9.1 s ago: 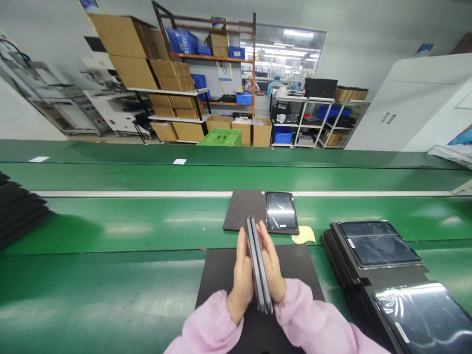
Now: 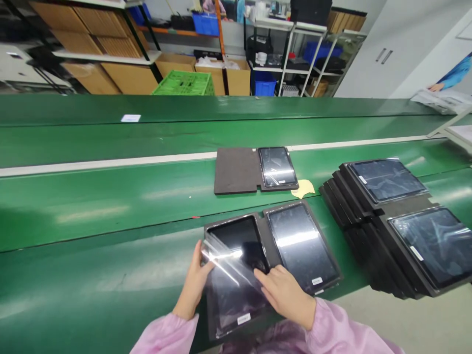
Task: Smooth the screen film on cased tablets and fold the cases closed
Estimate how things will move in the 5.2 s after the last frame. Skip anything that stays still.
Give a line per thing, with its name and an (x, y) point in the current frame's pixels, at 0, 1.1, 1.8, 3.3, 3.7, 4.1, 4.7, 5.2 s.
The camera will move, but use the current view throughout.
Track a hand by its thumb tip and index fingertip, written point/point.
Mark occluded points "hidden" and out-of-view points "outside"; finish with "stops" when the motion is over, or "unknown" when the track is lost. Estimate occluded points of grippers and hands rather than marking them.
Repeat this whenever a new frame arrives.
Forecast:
black tablet with screen film: (236, 272) (239, 265) (239, 265) (239, 265) (218, 264) (238, 269) (258, 275) (254, 288)
black tablet with screen film: (301, 247) (301, 247) (301, 247) (308, 254) (248, 266) (245, 266) (254, 267) (250, 278)
left hand: (215, 257)/(198, 242) (298, 302)/(303, 281) (244, 245)/(244, 249) (283, 282)/(288, 277) (217, 278)/(214, 266) (215, 278)/(210, 267) (229, 295)/(224, 276) (227, 316)/(229, 281)
right hand: (265, 290)/(252, 275) (299, 204)/(293, 200) (347, 241)/(339, 237) (319, 236)/(312, 236) (263, 251)/(265, 246) (251, 249)/(251, 252) (278, 280)/(278, 248) (283, 286)/(279, 258)

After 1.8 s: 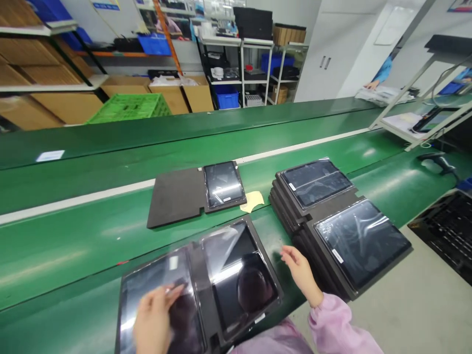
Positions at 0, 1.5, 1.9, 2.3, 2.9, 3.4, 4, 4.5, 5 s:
black tablet with screen film: (157, 307) (157, 307) (132, 320) (155, 320) (131, 343) outside (141, 306) (143, 310) (135, 316)
black tablet with screen film: (238, 275) (237, 282) (162, 320) (154, 323) (106, 348) outside (130, 300) (138, 312) (127, 319)
left hand: (166, 288)/(170, 291) (210, 322)/(217, 314) (117, 345)/(131, 322) (112, 347)/(124, 326) outside outside (78, 327)/(103, 307) (122, 271)/(130, 252) (122, 271)/(131, 256)
right hand: (284, 253)/(281, 249) (246, 259)/(246, 257) (185, 291)/(192, 283) (162, 296)/(172, 295) (140, 350)/(155, 302) outside/(144, 319) (180, 308)/(177, 286) (133, 340)/(150, 303) (122, 268)/(131, 254)

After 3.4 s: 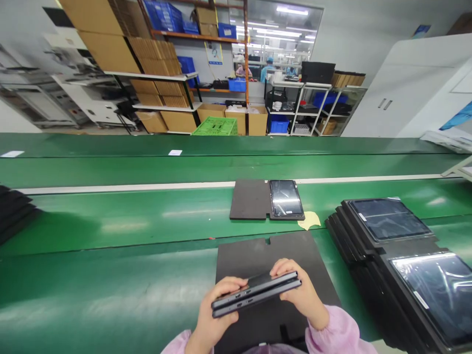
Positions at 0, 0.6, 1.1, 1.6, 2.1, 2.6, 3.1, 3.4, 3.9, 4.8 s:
black tablet with screen film: (257, 298) (247, 274) (251, 276) (249, 278) (249, 278) (249, 279) (249, 280) (248, 279) (249, 279) (248, 295)
black tablet with screen film: (255, 289) (246, 265) (255, 275) (253, 277) (253, 277) (253, 278) (253, 278) (252, 277) (253, 278) (253, 294)
left hand: (237, 315)/(239, 290) (223, 269)/(223, 264) (241, 242)/(238, 231) (241, 242)/(241, 234) (241, 242)/(241, 234) (241, 241)/(241, 234) (240, 241)/(242, 234) (241, 241)/(241, 233) (243, 247)/(241, 233) (242, 253)/(236, 233)
right hand: (280, 297)/(279, 277) (273, 286)/(268, 269) (253, 293)/(254, 273) (247, 240)/(243, 233) (246, 242)/(243, 235) (246, 241)/(243, 235) (245, 241)/(243, 235) (246, 242)/(244, 235) (247, 249)/(241, 234) (247, 261)/(246, 231)

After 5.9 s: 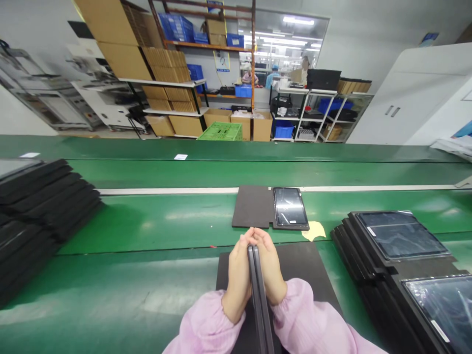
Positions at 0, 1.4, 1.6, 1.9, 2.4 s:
black tablet with screen film: (257, 299) outside (275, 321) (269, 329) outside
black tablet with screen film: (263, 299) (306, 344) (286, 321) (279, 329) outside
left hand: (247, 232)/(255, 232) outside/(275, 320) (259, 326)/(260, 272) (251, 325)/(256, 275) (265, 291)/(270, 286)

